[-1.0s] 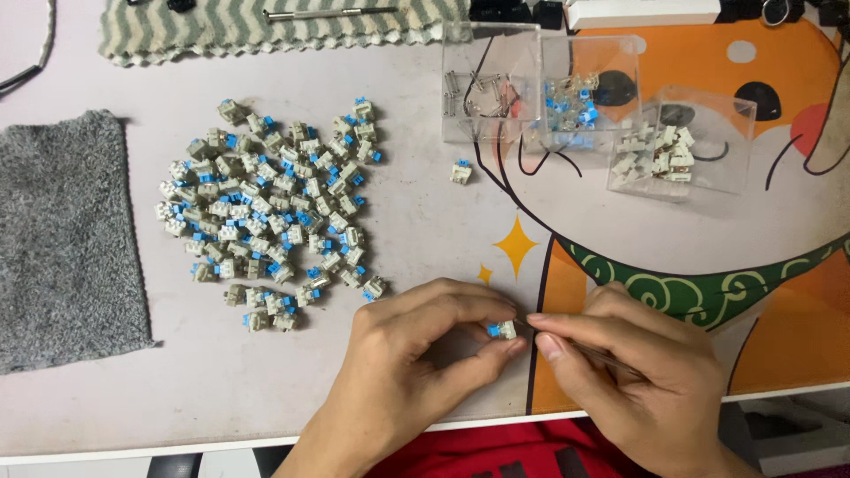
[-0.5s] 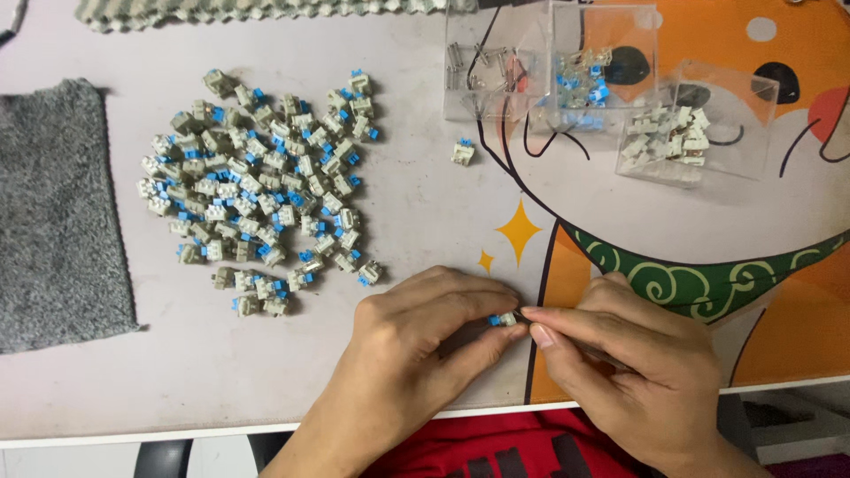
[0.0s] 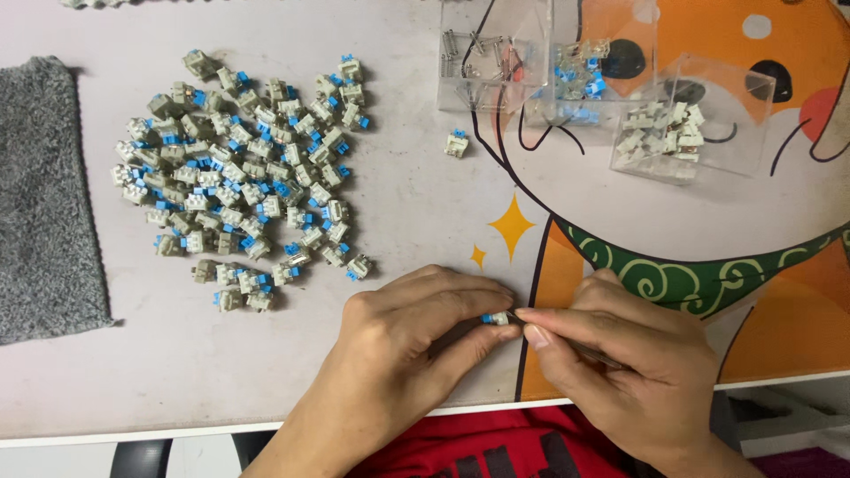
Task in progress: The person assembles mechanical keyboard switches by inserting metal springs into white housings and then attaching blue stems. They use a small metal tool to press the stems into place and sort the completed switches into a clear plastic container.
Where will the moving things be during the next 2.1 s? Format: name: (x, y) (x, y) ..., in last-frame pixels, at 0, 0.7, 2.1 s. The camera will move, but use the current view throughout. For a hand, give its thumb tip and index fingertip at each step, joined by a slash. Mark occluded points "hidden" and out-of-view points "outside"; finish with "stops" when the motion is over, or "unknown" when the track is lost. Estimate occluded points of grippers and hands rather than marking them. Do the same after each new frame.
white keyboard switch with blue stem: (497, 319) (495, 326) (494, 336)
left hand: (513, 334)/(514, 307) (509, 339)/(514, 315) (513, 353)/(516, 330)
right hand: (528, 322)/(520, 307) (526, 330)/(518, 320) (524, 336)/(522, 328)

